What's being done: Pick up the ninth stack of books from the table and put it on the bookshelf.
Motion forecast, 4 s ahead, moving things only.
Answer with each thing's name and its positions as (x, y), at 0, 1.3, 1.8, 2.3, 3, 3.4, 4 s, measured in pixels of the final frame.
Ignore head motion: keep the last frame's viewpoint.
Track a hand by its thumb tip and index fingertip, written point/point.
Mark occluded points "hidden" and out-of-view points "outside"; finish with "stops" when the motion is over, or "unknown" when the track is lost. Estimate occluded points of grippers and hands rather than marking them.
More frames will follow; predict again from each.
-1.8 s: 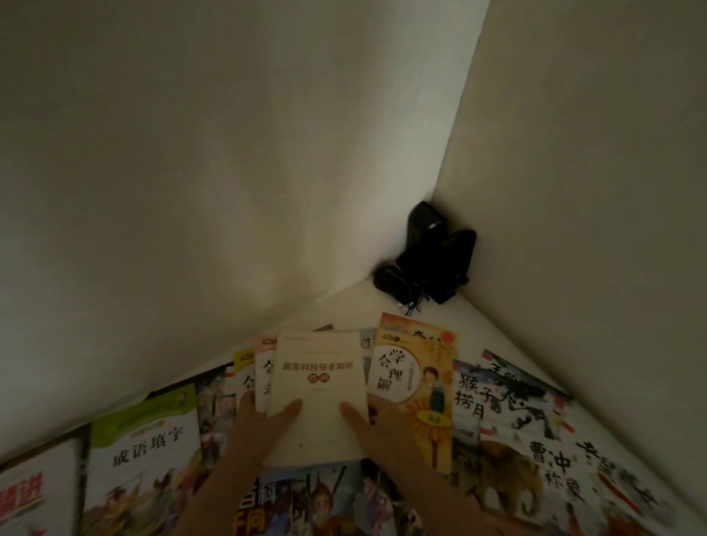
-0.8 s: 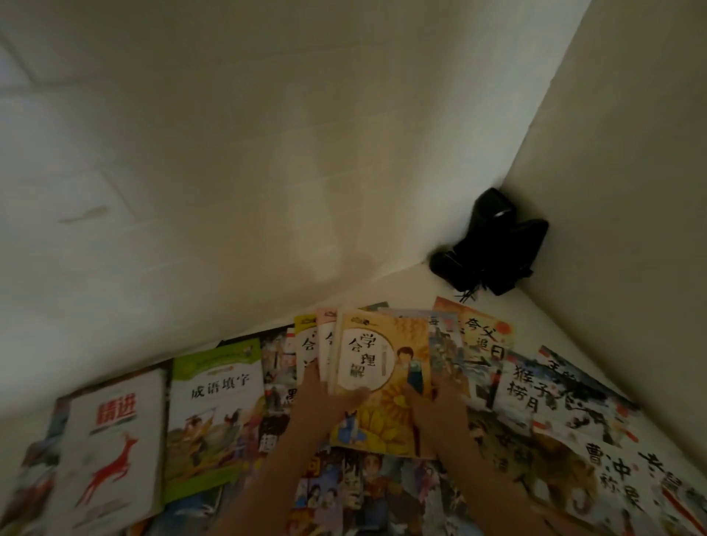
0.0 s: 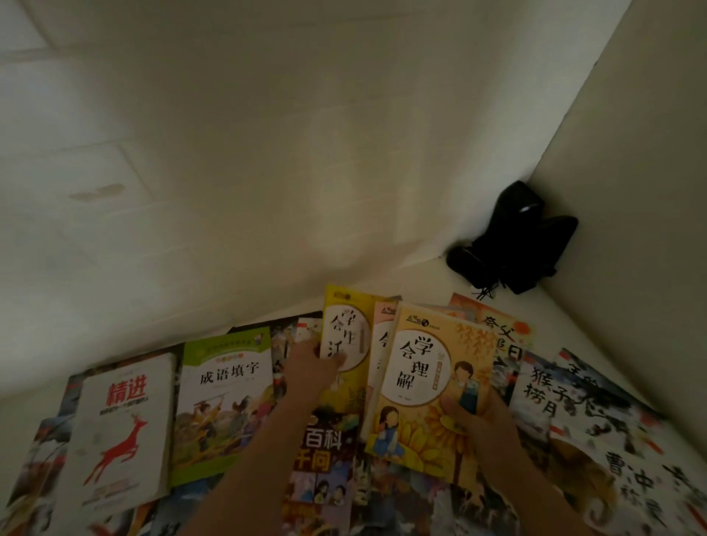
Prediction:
yellow book: (351, 348) (434, 500) (450, 520) (369, 484) (257, 435) (263, 428) hidden
purple encyclopedia book: (317, 470) (305, 503) (397, 464) (444, 485) (333, 430) (330, 429) hidden
green and white idiom book: (223, 403) (223, 403) (223, 403) (223, 403) (232, 398) (217, 351) (330, 437)
white book with red deer: (119, 440) (119, 440) (119, 440) (119, 440) (119, 440) (119, 440) (139, 425)
left hand: (345, 354)/(328, 343) (284, 500)/(251, 476) (376, 465)/(367, 409) (420, 472)/(395, 435) (228, 405)/(189, 384) (196, 360)/(181, 336) (138, 453)/(81, 444)
right hand: (438, 398)/(445, 382) (451, 503)/(457, 485) (502, 470)/(466, 464) unknown

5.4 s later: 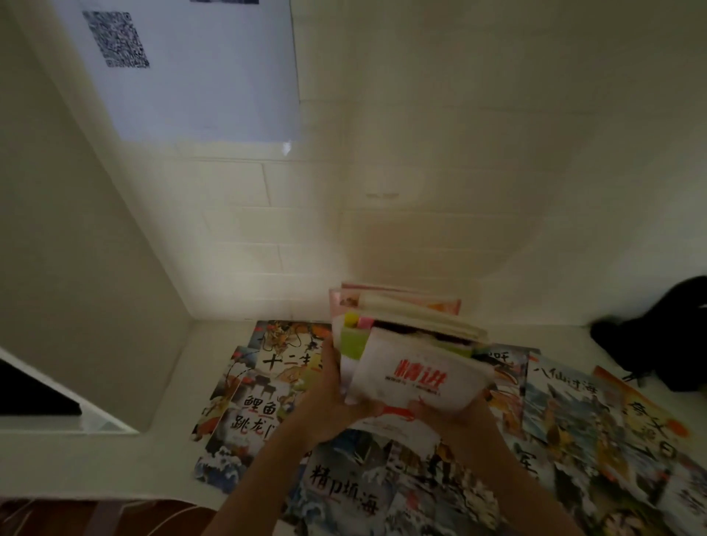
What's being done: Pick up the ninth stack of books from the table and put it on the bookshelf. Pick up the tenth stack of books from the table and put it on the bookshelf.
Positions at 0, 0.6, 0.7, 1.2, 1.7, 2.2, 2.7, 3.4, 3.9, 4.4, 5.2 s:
green and white idiom book: (351, 348) (412, 361) (405, 333) hidden hidden hidden hidden hidden hidden hidden hidden
white book with red deer: (411, 392) (406, 411) (395, 397) hidden hidden hidden hidden hidden hidden hidden hidden
left hand: (377, 404)/(348, 336) (378, 416)/(358, 361) (375, 409)/(353, 351) unknown
right hand: (406, 412)/(420, 373) (407, 420)/(430, 375) (404, 409)/(427, 363) outside unknown

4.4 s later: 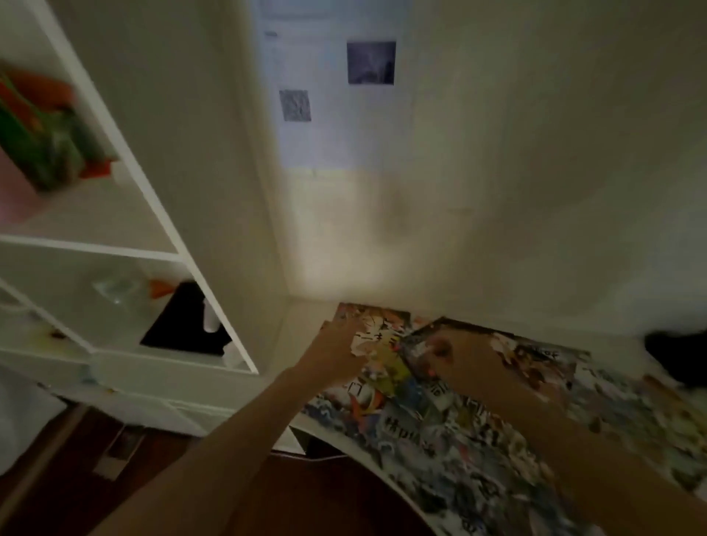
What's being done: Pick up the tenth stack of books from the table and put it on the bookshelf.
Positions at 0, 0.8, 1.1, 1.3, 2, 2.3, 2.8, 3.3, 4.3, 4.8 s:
picture books with dark Sima Guang cover: (425, 354) (425, 354) (409, 355) (413, 355) (373, 326) (434, 334) (477, 369) (453, 384) (464, 376) (440, 395)
left hand: (366, 353)/(368, 324) (351, 373)/(322, 351) (370, 343)/(355, 338) (386, 343)/(370, 341) (357, 310)/(346, 293) (402, 313)/(392, 300) (438, 329)/(439, 329) (434, 353)/(432, 329) (438, 363)/(437, 331) (384, 338)/(341, 310)
right hand: (426, 351)/(421, 354) (398, 400)/(438, 372) (403, 400)/(424, 398) (405, 402)/(423, 394) (430, 374)/(446, 365) (460, 352)/(454, 347) (510, 387)/(518, 387) (474, 393)/(497, 391) (463, 384)/(485, 379) (450, 389)/(472, 394)

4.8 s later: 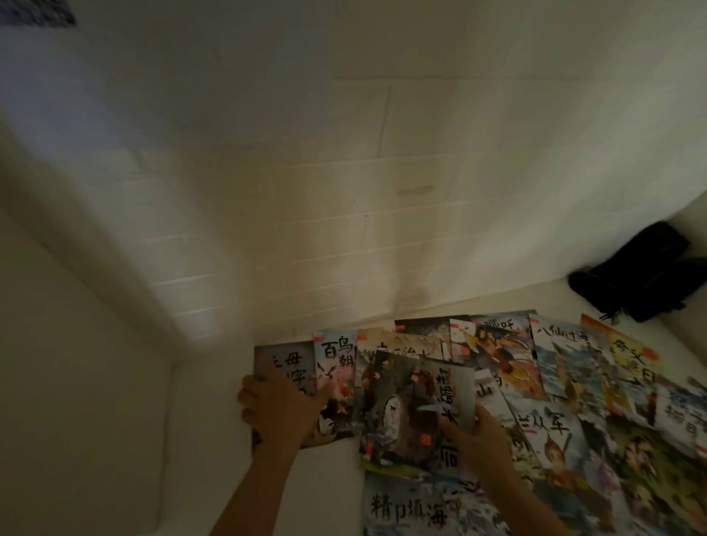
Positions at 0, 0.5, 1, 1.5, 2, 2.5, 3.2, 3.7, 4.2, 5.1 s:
picture books with dark Sima Guang cover: (414, 414) (463, 419) (463, 418) hidden hidden hidden hidden hidden hidden hidden
picture books with Da Yu cover: (381, 345) (390, 374) (398, 296) (489, 429) (507, 418) (336, 405) (313, 397) stops
picture books with Yu Gong cover: (509, 449) (509, 449) (509, 449) (509, 449) (509, 449) (509, 449) (509, 449) (533, 489) (537, 479) (515, 404)
left hand: (336, 381)/(261, 360) (384, 374)/(322, 352) (373, 309)/(354, 272) (445, 407)/(411, 368) (474, 411)/(434, 357) (308, 405)/(298, 409) (437, 487)/(372, 440) (450, 452)/(375, 437) (444, 436)/(408, 427) (449, 392)/(413, 343)
right hand: (436, 417)/(456, 408) (487, 417)/(505, 410) (500, 406)/(497, 416) (499, 423)/(501, 414) (501, 441)/(523, 411) (359, 422)/(366, 392) (482, 447)/(517, 404) (501, 475)/(523, 425) (505, 456)/(511, 424) (518, 399)/(515, 389)

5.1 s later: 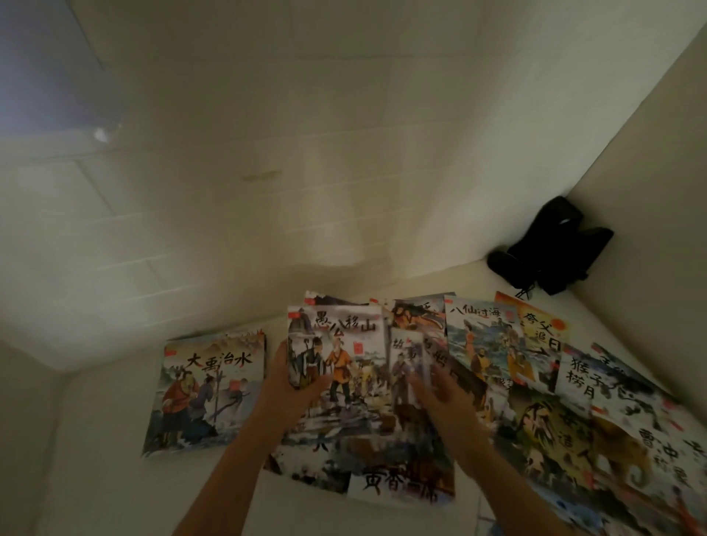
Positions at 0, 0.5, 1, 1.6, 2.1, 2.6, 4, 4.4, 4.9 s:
picture books with Yu Gong cover: (340, 374) (338, 393) (355, 395) (350, 317) (364, 353) (367, 345) (200, 394) stops
picture books with Eight Immortals cover: (486, 343) (486, 343) (486, 343) (486, 343) (486, 343) (486, 343) (486, 343) (459, 346) (422, 348)
left hand: (333, 373)/(303, 330) (330, 396)/(305, 357) (344, 398)/(319, 345) (329, 329)/(320, 300) (343, 357)/(327, 332) (334, 314)/(329, 317) (356, 365)/(312, 341) (365, 352)/(318, 333) (370, 345)/(328, 317)
right hand: (405, 375)/(415, 367) (427, 398)/(455, 383) (430, 385)/(439, 375) (388, 343)/(405, 325) (366, 364)/(384, 340) (370, 362)/(396, 331) (416, 368)/(439, 340) (399, 384)/(417, 359) (417, 376)/(439, 355)

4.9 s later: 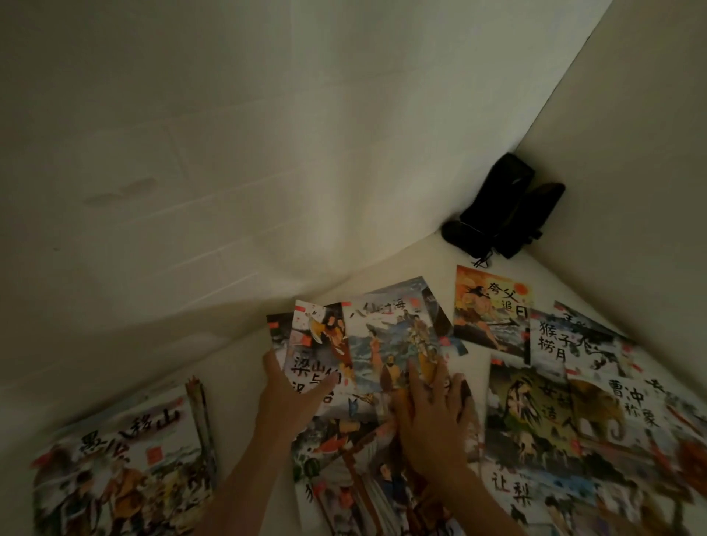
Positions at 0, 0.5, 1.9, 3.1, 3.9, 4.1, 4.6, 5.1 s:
picture books with Eight Immortals cover: (392, 348) (329, 373) (366, 326) (373, 330) (335, 445) (377, 404) (435, 333) (428, 332)
brown Huang Xiang picture book: (365, 486) (365, 486) (365, 486) (365, 486) (415, 517) (429, 525) (476, 381) hidden
orange sun picture book: (493, 309) (493, 309) (493, 309) (493, 309) (493, 309) (493, 309) (500, 302) (472, 307)
left hand: (335, 369)/(278, 341) (332, 382)/(295, 350) (345, 342)/(312, 298) (332, 352)/(330, 343) (314, 448)/(290, 454) (353, 403)/(327, 395) (427, 320)/(386, 316) (420, 323)/(385, 312)
right hand: (396, 394)/(414, 356) (431, 363)/(452, 342) (399, 345)/(412, 366) (400, 350)/(405, 335) (367, 425)/(375, 432) (412, 385)/(410, 398) (459, 319)/(471, 298) (462, 323)/(475, 320)

